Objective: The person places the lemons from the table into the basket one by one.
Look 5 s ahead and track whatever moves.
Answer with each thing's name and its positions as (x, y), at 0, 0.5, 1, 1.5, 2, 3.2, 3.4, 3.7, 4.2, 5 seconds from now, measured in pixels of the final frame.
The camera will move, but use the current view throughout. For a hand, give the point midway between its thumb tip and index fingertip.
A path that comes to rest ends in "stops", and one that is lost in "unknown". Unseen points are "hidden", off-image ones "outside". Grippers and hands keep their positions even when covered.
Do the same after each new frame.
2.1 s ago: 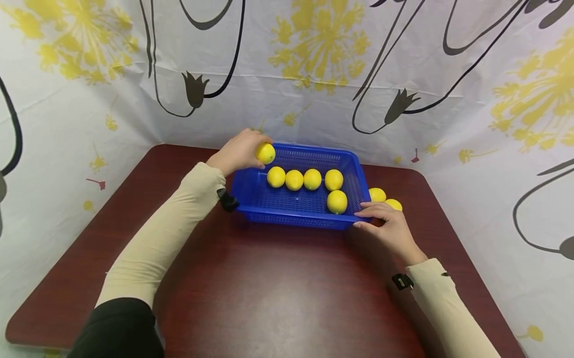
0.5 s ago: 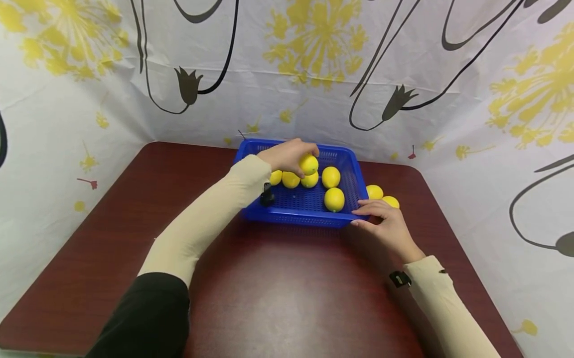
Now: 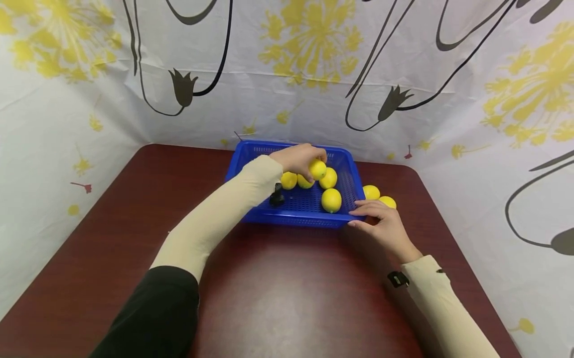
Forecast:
yellow lemon: (317, 169) (317, 182) (317, 189) (318, 191) (318, 193) (303, 202) stops
left hand: (324, 174) (325, 186) (325, 192) (326, 194) (323, 197) (324, 184) (322, 172) (304, 162) (262, 177) (237, 209)

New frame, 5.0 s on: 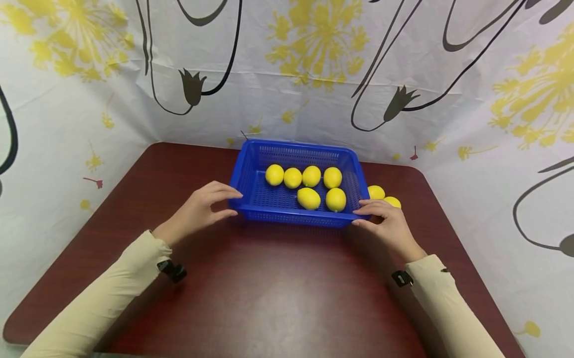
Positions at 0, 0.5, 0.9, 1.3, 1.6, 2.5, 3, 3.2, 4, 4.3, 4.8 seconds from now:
right hand: (360, 218) (359, 218) (359, 218) (362, 215) (372, 206) (394, 192) (392, 202) (392, 205) stops

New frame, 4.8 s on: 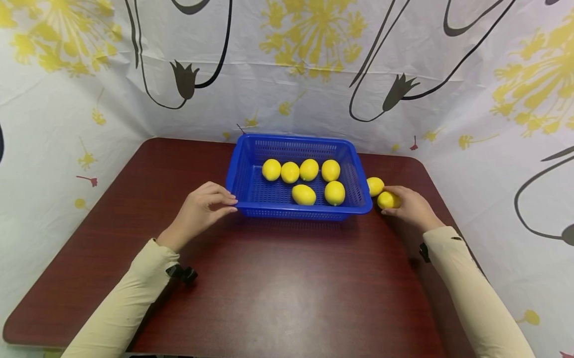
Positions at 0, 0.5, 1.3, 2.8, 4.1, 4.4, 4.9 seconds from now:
yellow lemon: (388, 201) (388, 200) (393, 201) (395, 169) (336, 157) (319, 158) (293, 166)
right hand: (389, 199) (390, 200) (394, 201) (397, 172) (339, 160) (323, 163) (298, 172)

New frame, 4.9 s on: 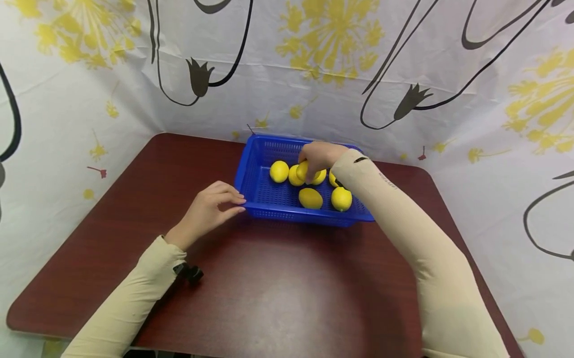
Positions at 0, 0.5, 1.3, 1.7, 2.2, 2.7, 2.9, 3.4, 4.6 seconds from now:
yellow lemon: (305, 170) (285, 177) (267, 180) (265, 184) (263, 187) stops
right hand: (307, 176) (289, 181) (270, 182) (268, 186) (267, 190) (266, 191) (265, 191) (265, 189) (288, 140)

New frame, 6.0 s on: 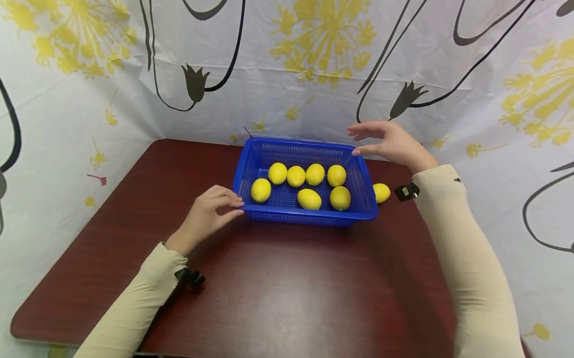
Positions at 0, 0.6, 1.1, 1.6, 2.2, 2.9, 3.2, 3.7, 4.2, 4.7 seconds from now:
right hand: (355, 140) (376, 150) (377, 168) (380, 180) (379, 191) (380, 193) (381, 192) (380, 192) (381, 192) (386, 186)

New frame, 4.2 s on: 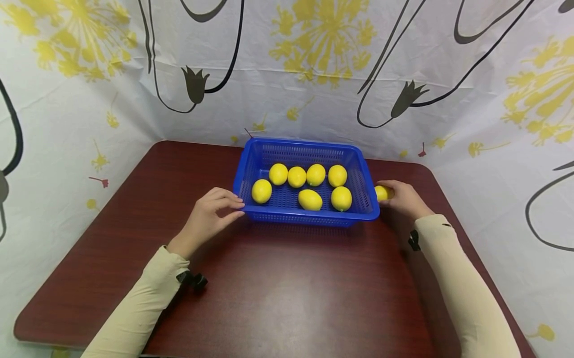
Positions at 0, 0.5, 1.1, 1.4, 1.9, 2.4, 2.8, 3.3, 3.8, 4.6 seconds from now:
yellow lemon: (382, 194) (386, 187) (393, 172) (394, 164) (389, 157) (364, 150) (343, 149) (317, 157) (301, 172) (288, 194)
right hand: (383, 192) (388, 186) (394, 172) (396, 164) (390, 157) (366, 151) (344, 150) (318, 160) (301, 174) (289, 195)

